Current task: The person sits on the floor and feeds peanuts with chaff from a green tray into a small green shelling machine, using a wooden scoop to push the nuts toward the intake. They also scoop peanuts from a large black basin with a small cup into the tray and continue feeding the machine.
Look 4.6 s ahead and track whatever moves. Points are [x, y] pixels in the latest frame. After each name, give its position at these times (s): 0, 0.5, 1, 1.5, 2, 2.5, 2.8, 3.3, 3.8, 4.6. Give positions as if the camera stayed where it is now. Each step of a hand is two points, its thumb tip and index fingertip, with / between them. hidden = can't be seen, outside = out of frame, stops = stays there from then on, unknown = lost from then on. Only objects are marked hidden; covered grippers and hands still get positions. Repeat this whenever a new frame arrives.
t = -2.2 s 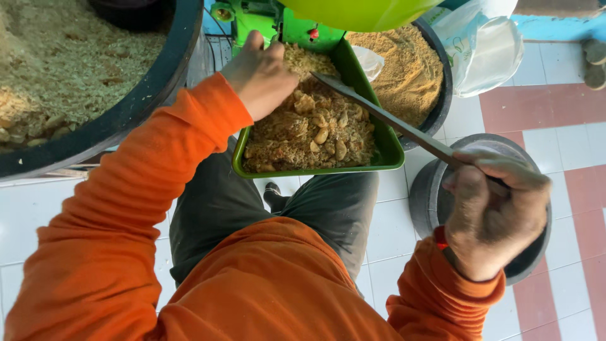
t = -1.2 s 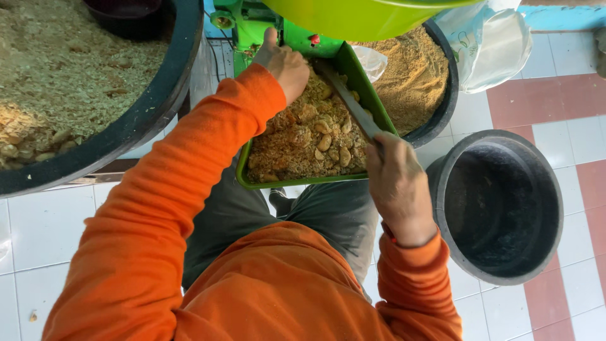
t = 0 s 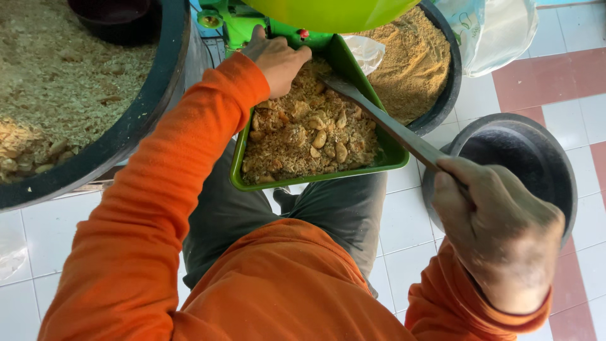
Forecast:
long wooden spatula: [388, 125] [367, 122] [346, 102] [339, 105] [325, 119] [325, 108] [315, 114] [322, 97] [381, 122] [335, 98]
left hand: [278, 73]/[292, 67] [268, 81]/[283, 79] [265, 91]/[273, 91] [286, 104]/[283, 89] [281, 127]/[271, 108] [277, 125]/[271, 110] [275, 126]/[272, 109] stops
right hand: [443, 175]/[446, 166] [390, 156]/[395, 144] [366, 145]/[369, 131] [358, 145]/[360, 131] [360, 170]/[360, 154] [345, 152]/[346, 132] [339, 155]/[338, 137] [343, 135]/[343, 120] [441, 168]/[436, 147] [351, 138]/[356, 123]

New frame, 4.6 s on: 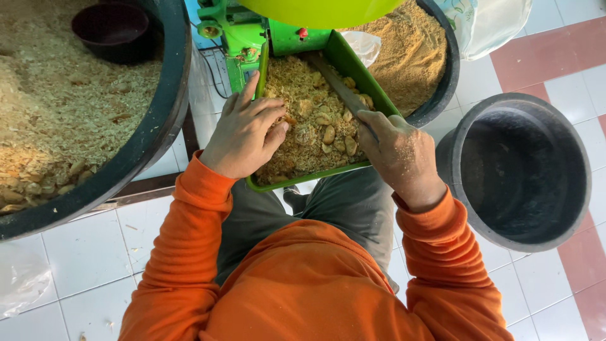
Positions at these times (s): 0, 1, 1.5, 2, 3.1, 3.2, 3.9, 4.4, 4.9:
long wooden spatula: [343, 92] [398, 97] [348, 94] [338, 87] [329, 103] [325, 95] [387, 107] [348, 96] [348, 91]
right hand: [362, 130]/[365, 115] [458, 123]/[452, 110] [371, 131]/[376, 120] [352, 122]/[357, 110] [367, 143]/[369, 131] [352, 136]/[354, 124] [446, 146]/[444, 122] [367, 131]/[370, 116] [372, 123]/[374, 110]

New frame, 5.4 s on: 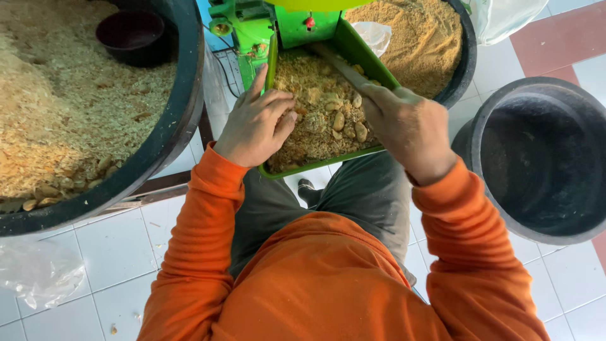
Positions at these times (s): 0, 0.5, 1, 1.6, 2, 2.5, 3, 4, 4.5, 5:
long wooden spatula: [347, 72] [410, 87] [363, 77] [357, 77] [346, 82] [420, 83] [396, 82] [433, 85] [420, 86] [393, 90]
left hand: [293, 119]/[290, 107] [300, 93]/[290, 85] [301, 93]/[290, 84] [297, 94]/[292, 85] [296, 95]/[293, 86] [298, 98]/[296, 87] [300, 97]/[297, 89] [322, 112]/[320, 117] [320, 122]/[329, 113] [297, 75]/[298, 76]
right hand: [363, 90]/[366, 79] [468, 92]/[461, 83] [388, 109]/[392, 100] [376, 107]/[379, 97] [367, 110]/[370, 100] [488, 107]/[490, 102] [440, 96]/[448, 97] [507, 90]/[550, 85] [470, 97]/[502, 94] [419, 116]/[443, 112]

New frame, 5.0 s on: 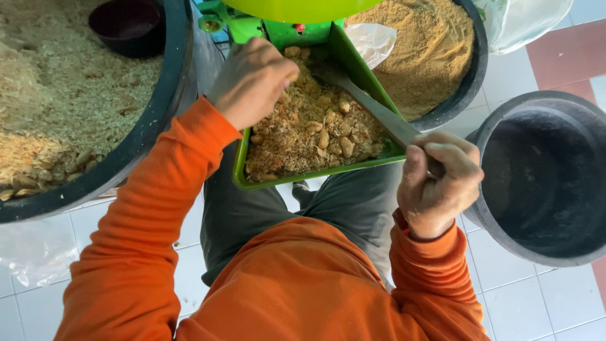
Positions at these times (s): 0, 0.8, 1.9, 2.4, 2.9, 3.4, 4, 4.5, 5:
long wooden spatula: [375, 108] [362, 101] [361, 110] [333, 114] [345, 89] [368, 102] [329, 89] [376, 147] [320, 111]
left hand: [285, 79]/[285, 81] [280, 66]/[286, 65] [295, 84]/[280, 92] [286, 103]/[279, 100] [287, 102]/[286, 97] [289, 121]/[286, 103] [289, 123]/[285, 106] stops
right hand: [401, 138]/[426, 136] [394, 141]/[411, 141] [385, 142]/[399, 142] [370, 149]/[384, 149] [374, 131]/[400, 121] [434, 143]/[468, 136] [363, 129]/[372, 129] [458, 189]/[480, 174] [346, 154]/[357, 154]

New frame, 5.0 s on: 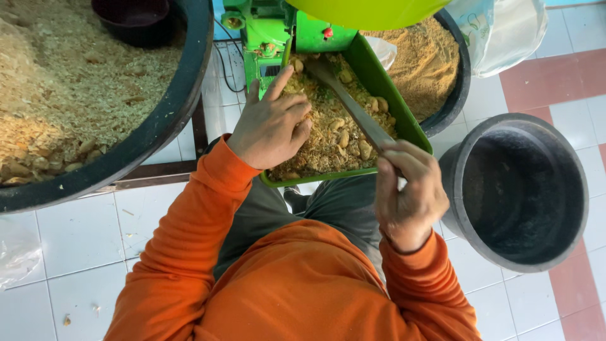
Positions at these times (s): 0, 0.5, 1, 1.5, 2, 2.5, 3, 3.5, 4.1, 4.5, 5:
long wooden spatula: [358, 114] [377, 125] [345, 102] [344, 116] [391, 129] [394, 109] [394, 112] [364, 121] [395, 120] [377, 110] [418, 115]
right hand: [380, 155]/[392, 156] [423, 167]/[431, 165] [360, 145]/[369, 144] [362, 170]/[376, 152] [457, 178]/[462, 176] [423, 138]/[452, 139] [421, 148]/[445, 151] [396, 164]/[408, 161] [431, 162]/[440, 163] [409, 154]/[419, 154] [476, 155]/[490, 162]

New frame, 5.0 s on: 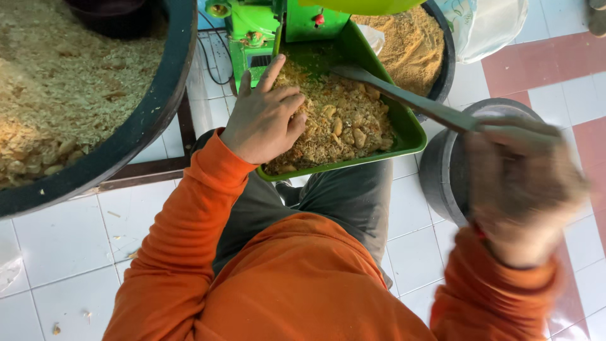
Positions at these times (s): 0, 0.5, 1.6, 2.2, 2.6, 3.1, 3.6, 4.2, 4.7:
long wooden spatula: [415, 101] [434, 103] [392, 80] [393, 99] [423, 122] [384, 98] [425, 126] [367, 89] [492, 143]
right hand: [473, 140]/[487, 146] [519, 148]/[520, 142] [440, 106]/[454, 114] [445, 143]/[455, 149] [474, 161]/[496, 163] [408, 128]/[421, 130] [485, 164]/[499, 167] [390, 123]/[399, 122] [531, 175]/[542, 170]

